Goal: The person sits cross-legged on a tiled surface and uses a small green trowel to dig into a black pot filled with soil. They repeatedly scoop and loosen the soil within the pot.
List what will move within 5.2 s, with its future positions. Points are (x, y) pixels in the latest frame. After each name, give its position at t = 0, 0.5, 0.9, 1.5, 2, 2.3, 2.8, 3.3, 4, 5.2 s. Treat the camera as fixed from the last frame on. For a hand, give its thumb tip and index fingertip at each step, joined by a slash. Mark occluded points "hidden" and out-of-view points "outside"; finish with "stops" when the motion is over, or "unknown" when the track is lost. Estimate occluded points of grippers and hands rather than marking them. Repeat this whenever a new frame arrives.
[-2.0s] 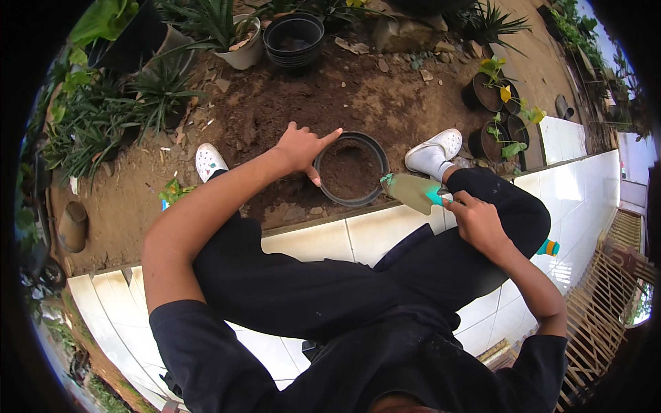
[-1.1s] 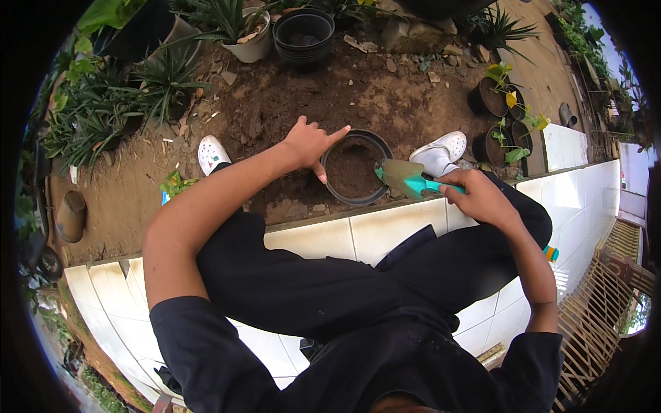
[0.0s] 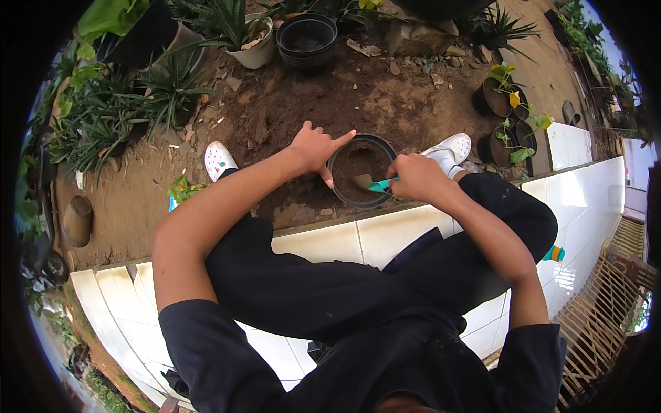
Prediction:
small green trowel: (376, 186) (374, 177) (370, 168) (365, 182) (372, 177) (372, 182) (378, 181) (372, 200) (377, 180) (369, 188)
right hand: (397, 186)/(395, 180) (399, 177)/(399, 182) (397, 177)/(395, 182) (380, 186)/(382, 183) (391, 181)/(395, 177) (386, 184)/(393, 180) (397, 182)/(400, 177) (390, 219)/(393, 224) (395, 176)/(395, 173) (390, 201)/(389, 201)

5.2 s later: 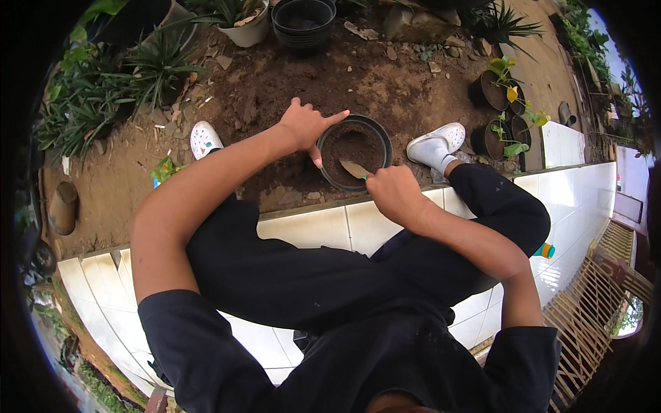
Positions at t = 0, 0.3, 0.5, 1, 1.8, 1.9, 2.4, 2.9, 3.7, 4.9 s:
small green trowel: (359, 172) (378, 169) (360, 168) (365, 154) (362, 163) (358, 164) (365, 164) (368, 159) (359, 174) (359, 172)
right hand: (381, 187)/(380, 187) (406, 167)/(405, 167) (380, 161)/(384, 162) (384, 157)/(384, 155) (382, 169)/(377, 161) (380, 172)/(375, 165) (382, 167)/(384, 168) (382, 170)/(385, 176) (382, 181)/(383, 180) (382, 181)/(374, 171)

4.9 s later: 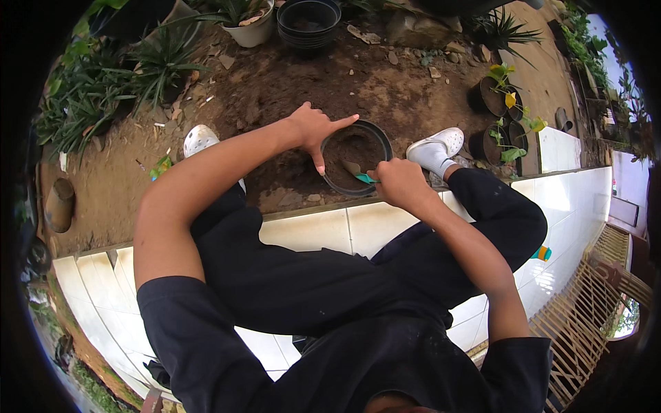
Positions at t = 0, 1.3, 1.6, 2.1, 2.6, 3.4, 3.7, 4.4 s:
small green trowel: (360, 174) (357, 156) (365, 162) (361, 162) (364, 167) (361, 168) (365, 167) (375, 165)
right hand: (384, 184)/(375, 174) (374, 164)/(379, 162) (377, 167)/(379, 171) (378, 169)/(380, 168) (379, 172)/(379, 166) (385, 177)/(379, 165) (387, 175)/(380, 165) (400, 177)/(405, 174)

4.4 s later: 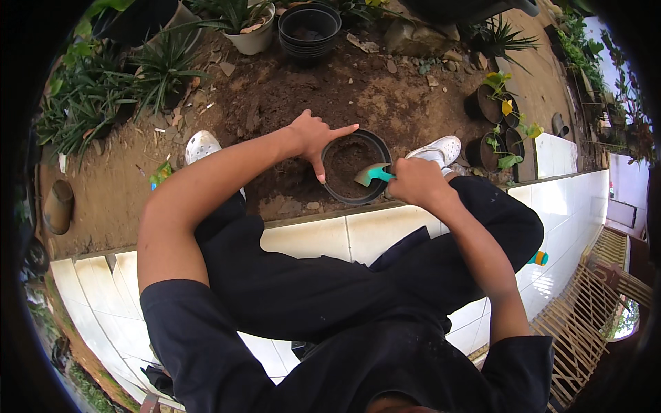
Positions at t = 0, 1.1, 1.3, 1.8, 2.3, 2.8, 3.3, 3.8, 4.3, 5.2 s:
small green trowel: (373, 173) (371, 174) (369, 173) (365, 177) (367, 161) (363, 175) (355, 176) (361, 179) (371, 180) (371, 166)
right hand: (398, 185)/(402, 182) (391, 183)/(388, 176) (390, 181)/(388, 178) (390, 187)/(386, 173) (382, 183)/(386, 180) (382, 191)/(376, 175) (382, 188)/(371, 179) (392, 186)/(378, 176) (393, 191)/(390, 181) (391, 183)/(384, 172)

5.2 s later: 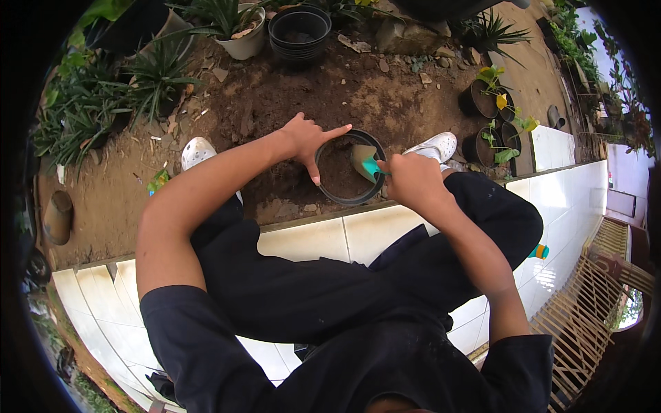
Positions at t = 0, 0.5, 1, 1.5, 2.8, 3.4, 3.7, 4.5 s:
small green trowel: (369, 165) (367, 170) (363, 174) (359, 163) (368, 172) (375, 174) (372, 176) (370, 180)
right hand: (389, 182)/(383, 171) (385, 181)/(378, 170) (378, 184)/(379, 180) (374, 180)/(379, 184) (387, 178)/(388, 173) (396, 186)/(397, 178) (395, 182)/(389, 174) (391, 189)/(384, 178)

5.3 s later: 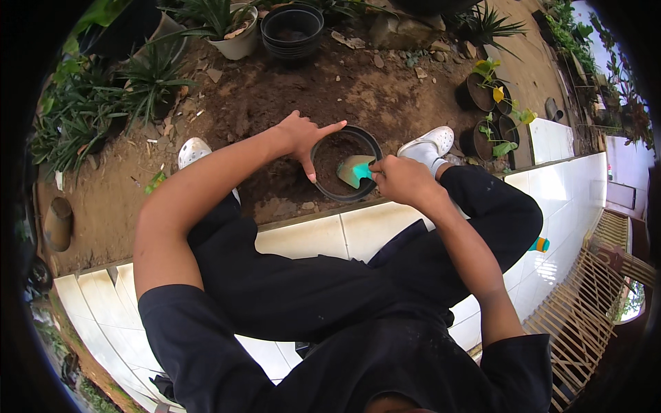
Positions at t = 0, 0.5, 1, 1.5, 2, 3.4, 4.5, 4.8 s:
small green trowel: (360, 171) (350, 171) (356, 177) (349, 166) (365, 170) (375, 173) (351, 179) (350, 171)

